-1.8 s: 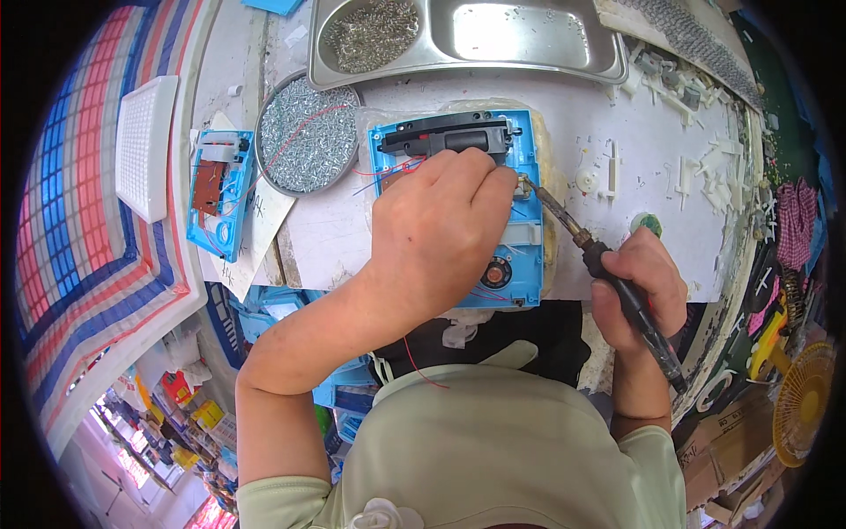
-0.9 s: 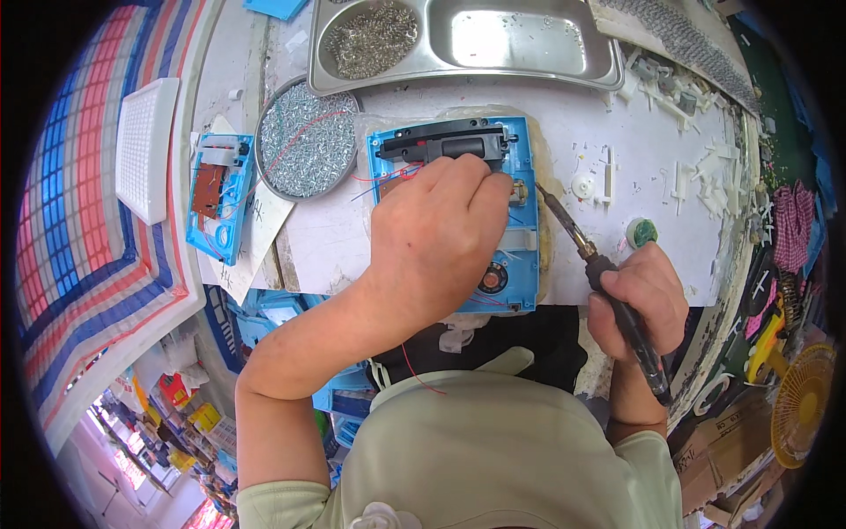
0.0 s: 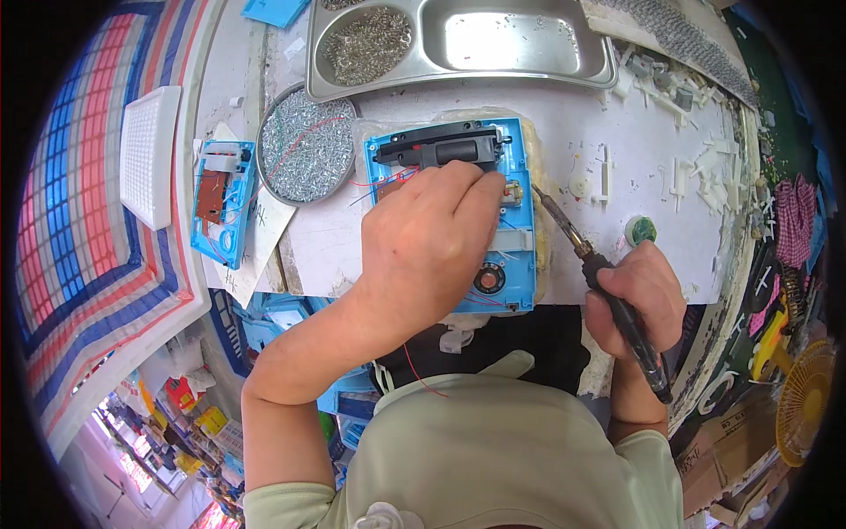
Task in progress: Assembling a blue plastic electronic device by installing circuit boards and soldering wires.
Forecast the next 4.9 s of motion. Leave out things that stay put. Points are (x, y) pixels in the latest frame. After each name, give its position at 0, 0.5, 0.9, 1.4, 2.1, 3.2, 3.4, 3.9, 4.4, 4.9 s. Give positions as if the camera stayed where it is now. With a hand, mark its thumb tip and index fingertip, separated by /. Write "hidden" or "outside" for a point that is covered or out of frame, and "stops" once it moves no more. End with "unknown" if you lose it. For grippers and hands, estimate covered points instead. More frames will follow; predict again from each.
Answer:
black-handled soldering iron: (608, 284) (619, 285) (610, 290) (599, 296) (602, 296) (622, 285) (618, 287) (613, 268) (508, 159) (525, 164)
short red wire: (389, 181) (389, 181) (389, 181) (389, 181) (389, 181) (403, 184) (419, 192) (465, 196) (450, 188) (448, 189)
left hand: (484, 202)/(498, 181) (493, 218)/(510, 205) (491, 210)/(500, 200) (492, 211)/(499, 206) (493, 212)/(500, 205) (388, 203)/(383, 187) (414, 219)/(418, 204) (457, 195)/(460, 183) (458, 194)/(449, 182) (444, 200)/(437, 190)
right hand: (587, 285)/(602, 271) (594, 284)/(614, 269) (588, 293)/(605, 276) (576, 296)/(589, 283) (580, 298)/(595, 284) (601, 286)/(623, 266) (597, 288)/(619, 270) (586, 286)/(617, 252) (475, 186)/(459, 108) (499, 166)/(476, 109)

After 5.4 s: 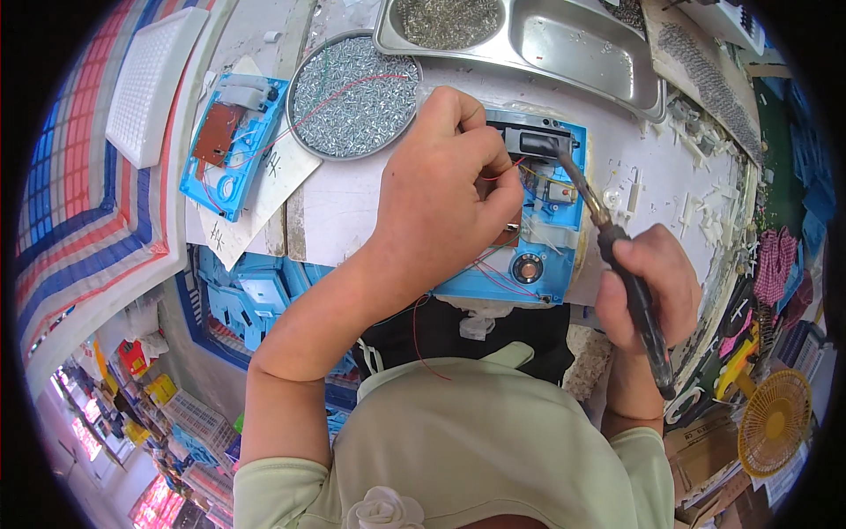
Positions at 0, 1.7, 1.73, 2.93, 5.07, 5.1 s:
black-handled soldering iron: (625, 264) (609, 273) (610, 273) (600, 259) (659, 267) (663, 287)
left hand: (506, 177)/(491, 177) (503, 171)/(492, 170) (502, 170)/(491, 169) (497, 170)/(485, 165) (519, 242)/(529, 234) (514, 247)/(527, 240)
right hand: (596, 264)/(618, 241) (587, 277)/(600, 256) (586, 276)/(599, 257) (579, 261)/(588, 237) (626, 292)/(650, 261) (653, 312)/(667, 281)

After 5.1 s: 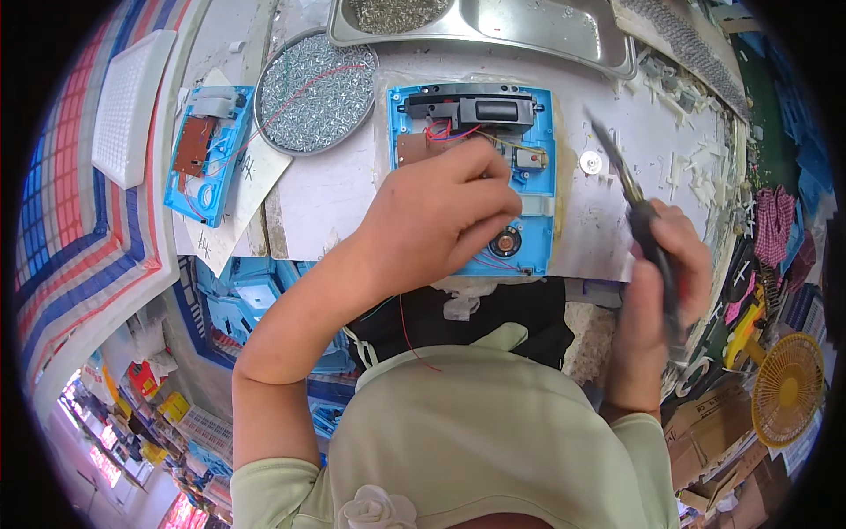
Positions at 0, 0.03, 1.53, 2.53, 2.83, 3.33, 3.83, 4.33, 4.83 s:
black-handled soldering iron: (645, 227) (654, 258) (586, 269) (590, 276) (596, 261) (750, 337) (776, 372) hidden hidden
left hand: (495, 216)/(504, 206) (491, 222)/(502, 213) (486, 226)/(499, 216) (485, 226)/(496, 216) (486, 225)/(497, 215) (476, 224)/(485, 213) (468, 233)/(479, 216) (462, 221)/(473, 200) (494, 187)/(514, 160)
right hand: (613, 258)/(634, 222) (644, 277)/(656, 242) (625, 299)/(628, 272) (591, 294)/(590, 271) (601, 275)/(603, 249) (742, 349)/(747, 325) (769, 356)/(771, 350) (723, 269)/(725, 247) (538, 163)/(563, 167)

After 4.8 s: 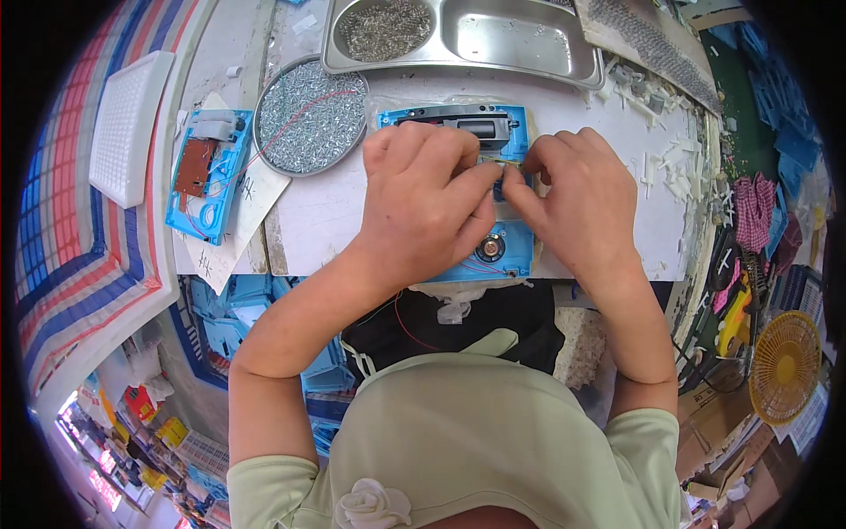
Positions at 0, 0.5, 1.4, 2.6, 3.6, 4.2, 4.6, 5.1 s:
blue plastic back cover: hidden hidden hidden hidden (762, 109) hidden (452, 40) (484, 181)
left hand: (478, 197)/(495, 171) (482, 198)/(499, 170) (481, 199)/(500, 173) (469, 156)/(474, 119) (460, 186)/(470, 137) (482, 148)/(496, 102) (424, 116)/(460, 119) (440, 212)/(412, 129)
right hand: (517, 173)/(540, 175) (522, 168)/(540, 161) (524, 169)/(537, 174) (497, 176)/(516, 165) (746, 119)/(750, 107) unknown

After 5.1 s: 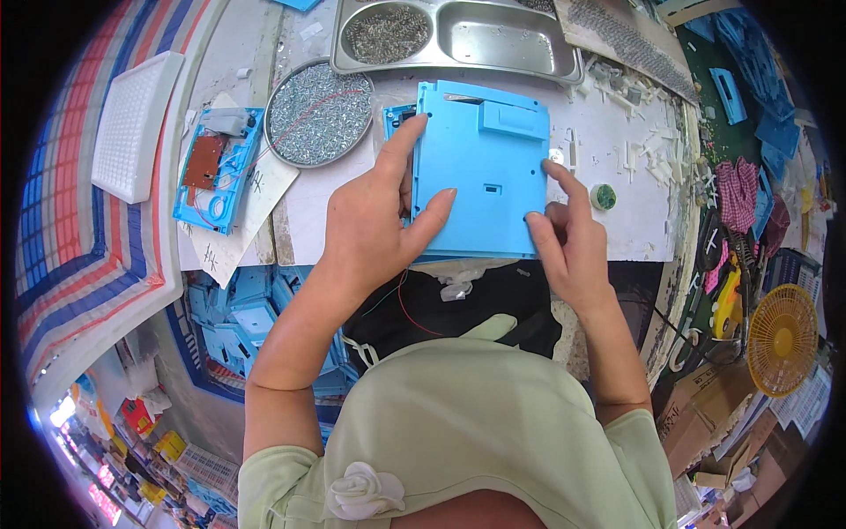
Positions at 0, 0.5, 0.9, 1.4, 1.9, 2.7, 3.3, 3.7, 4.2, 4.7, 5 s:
blue plastic back cover: (480, 169) (456, 180) stops
left hand: (441, 198)/(415, 123) (426, 213)/(386, 153) (421, 221)/(388, 165) (330, 132)/(321, 129) (320, 108)/(306, 116) (390, 137)/(374, 143) (412, 133)/(379, 137) (328, 142)/(317, 139) (308, 129)/(301, 130) (479, 217)/(487, 202) (499, 235)/(508, 212)
right hand: (529, 216)/(549, 163) (511, 215)/(506, 161) (518, 223)/(505, 172) (370, 108)/(366, 101) (415, 55)/(423, 48) (508, 107)/(512, 103) (507, 107)/(516, 106) (367, 104)/(361, 99) (358, 82)/(367, 73) (518, 177)/(511, 162) (531, 176)/(519, 155)

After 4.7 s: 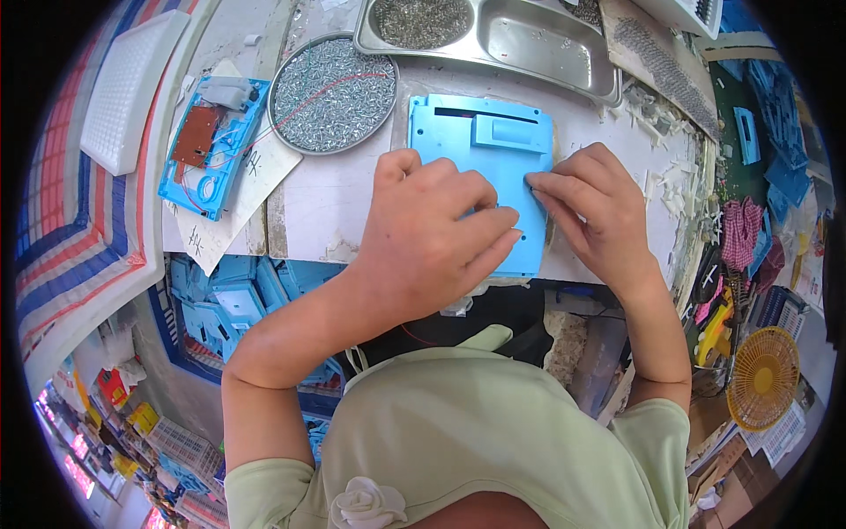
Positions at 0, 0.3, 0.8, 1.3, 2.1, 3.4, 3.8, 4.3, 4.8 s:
grey electric screwdriver: hidden hidden hidden hidden (749, 319) (708, 336) (661, 372) (644, 357) (706, 258)
left hand: (499, 235)/(511, 221) (513, 253)/(527, 231) (348, 125)/(340, 112) (340, 106)/(340, 94) (502, 246)/(510, 235) (480, 228)/(469, 224) (481, 235)/(474, 230) (485, 240)/(490, 227) (486, 242)/(478, 238)
right hand: (542, 195)/(539, 179) (555, 197)/(549, 174) (705, 114)/(712, 89) unknown

